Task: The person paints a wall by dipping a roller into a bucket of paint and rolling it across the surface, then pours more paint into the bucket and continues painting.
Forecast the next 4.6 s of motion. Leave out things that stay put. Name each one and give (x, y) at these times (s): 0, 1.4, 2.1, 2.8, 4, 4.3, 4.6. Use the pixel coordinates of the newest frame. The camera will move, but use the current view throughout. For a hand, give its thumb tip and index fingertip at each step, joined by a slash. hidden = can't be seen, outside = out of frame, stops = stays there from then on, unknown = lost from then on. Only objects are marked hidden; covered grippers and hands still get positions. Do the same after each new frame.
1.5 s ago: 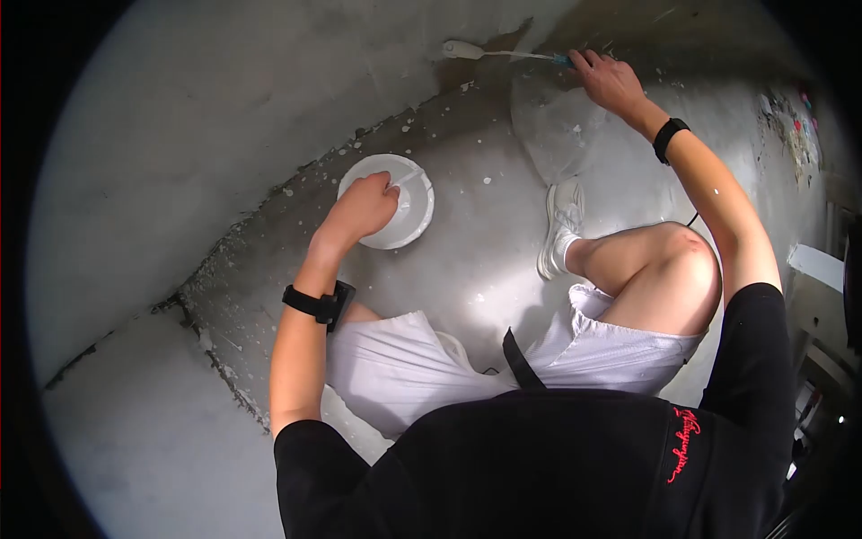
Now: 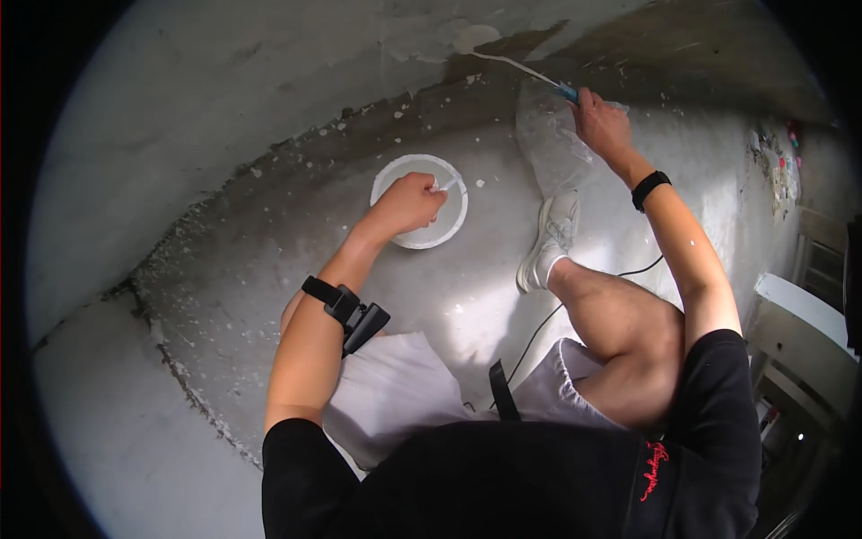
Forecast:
small paint roller with blue handle: (520, 66) (542, 68) (578, 70) (527, 82) (552, 80) (597, 54) (568, 74)
left hand: (444, 196)/(431, 207) (433, 186)/(433, 188) (432, 186)/(431, 186) (431, 189)/(438, 181) (443, 189)/(444, 190) (445, 191)/(448, 189) (446, 192)/(452, 187)
right hand: (571, 105)/(584, 100) (588, 110)/(604, 110) (607, 125)/(622, 135) (546, 119)/(548, 154) (573, 114)/(574, 147) (606, 103)/(601, 137) (586, 110)/(588, 143)

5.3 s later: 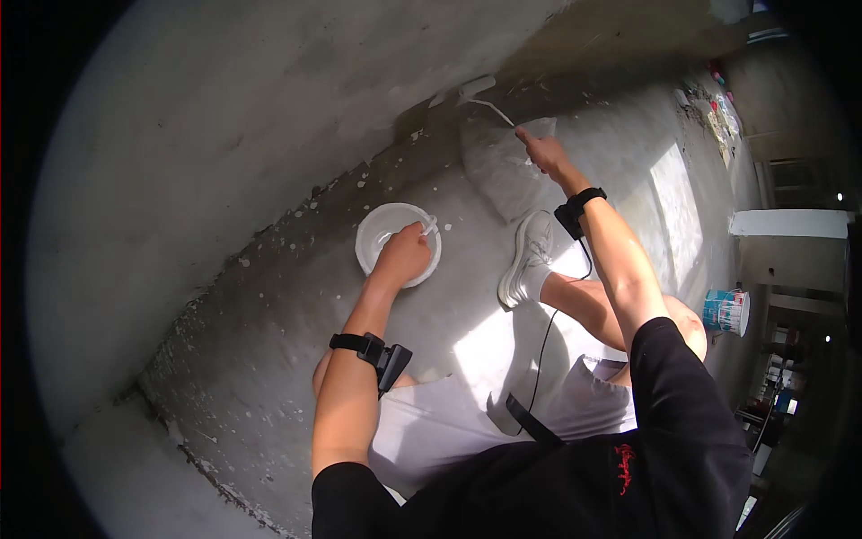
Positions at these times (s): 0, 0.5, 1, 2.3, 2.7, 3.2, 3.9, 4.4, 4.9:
small paint roller with blue handle: (494, 108) (536, 59) (480, 103) (441, 141) (455, 118) (429, 146) (431, 141) (430, 132) (424, 132)
right hand: (516, 129)/(533, 153) (549, 97)/(550, 136) (506, 141)/(518, 174) (461, 161)/(479, 190) (478, 157)/(490, 189) (452, 172)/(466, 195) (451, 176)/(466, 201) stops

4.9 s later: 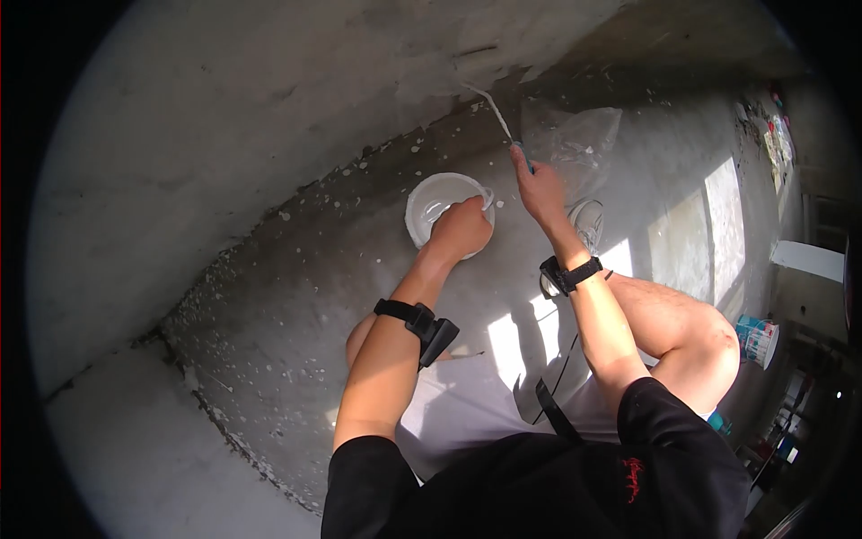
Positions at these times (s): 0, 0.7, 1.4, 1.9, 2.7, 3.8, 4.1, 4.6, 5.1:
small paint roller with blue handle: (492, 104) (479, 112) (461, 113) (444, 137) (452, 135) (470, 136) (486, 145) (486, 124) (484, 129)
left hand: (480, 214)/(481, 212) (480, 214)/(479, 209) (479, 220)/(471, 220) stops
right hand: (513, 149)/(523, 181) (501, 157)/(509, 185) (485, 165)/(495, 195) (468, 169)/(484, 193) (470, 166)/(485, 194) (492, 171)/(503, 195) (503, 176)/(513, 199) (502, 161)/(509, 184) (503, 157)/(515, 180)

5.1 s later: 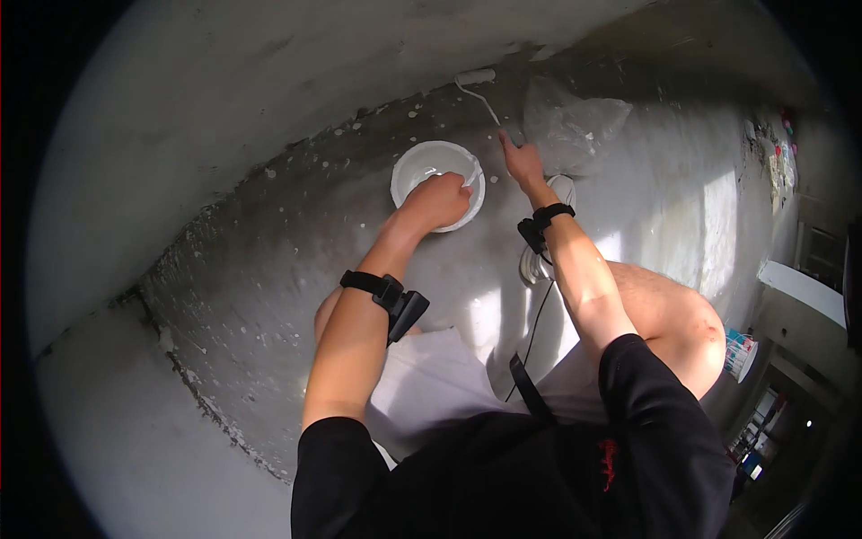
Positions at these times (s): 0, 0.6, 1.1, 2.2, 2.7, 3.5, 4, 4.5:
small paint roller with blue handle: (485, 102) (504, 94) (510, 94) (530, 77) (525, 82) (518, 91) (531, 91) (567, 70)
right hand: (500, 133)/(511, 157) (520, 133)/(522, 162) (522, 134)/(529, 159) (538, 122)/(539, 149) (535, 127)/(538, 151) (531, 127)/(540, 151) (543, 124)/(552, 147) (584, 116)/(593, 136)

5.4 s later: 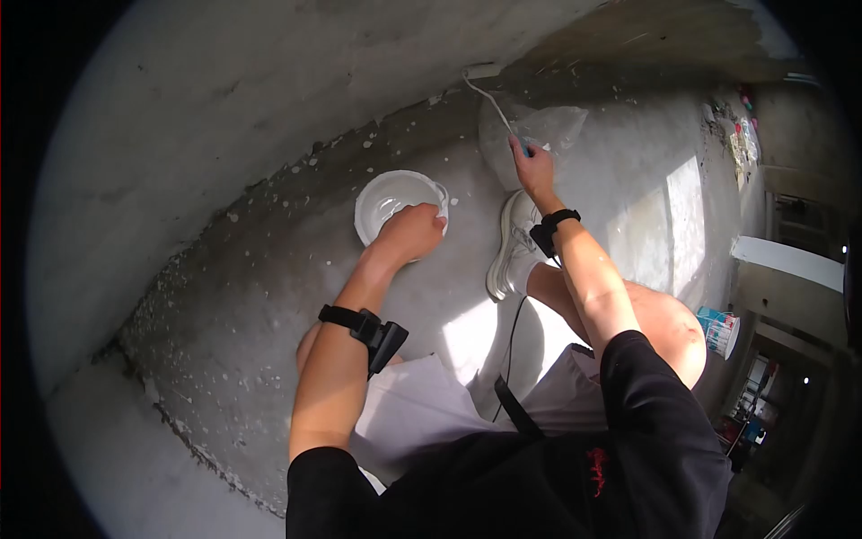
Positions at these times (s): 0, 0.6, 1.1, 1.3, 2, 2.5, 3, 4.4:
small paint roller with blue handle: (492, 98) (492, 97) (505, 91) (519, 77) (491, 100) (491, 100) (504, 95) (520, 95)
right hand: (512, 138)/(524, 155) (511, 137)/(524, 155) (528, 133)/(537, 154) (532, 126)/(539, 151) (520, 131)/(535, 157) (518, 124)/(532, 148) (527, 127)/(544, 150) (538, 127)/(549, 154)

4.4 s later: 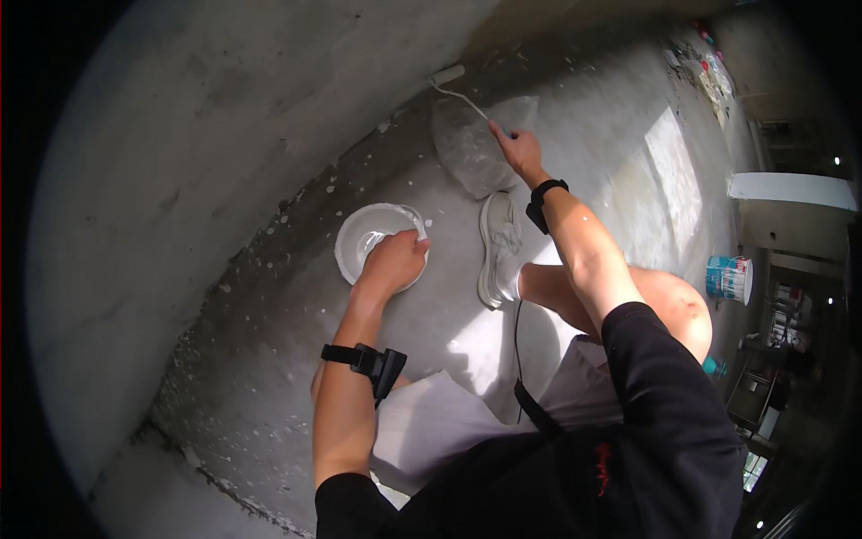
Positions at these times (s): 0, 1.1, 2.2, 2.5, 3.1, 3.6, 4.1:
small paint roller with blue handle: (465, 98) (494, 73) (554, 23) (572, 6) outside (513, 47) (508, 47)
right hand: (490, 126)/(510, 149) (522, 101)/(542, 117) (595, 60)/(612, 90) (609, 57)/(620, 85) (601, 43)/(606, 71) (534, 91)/(541, 114) (544, 88)/(559, 112)

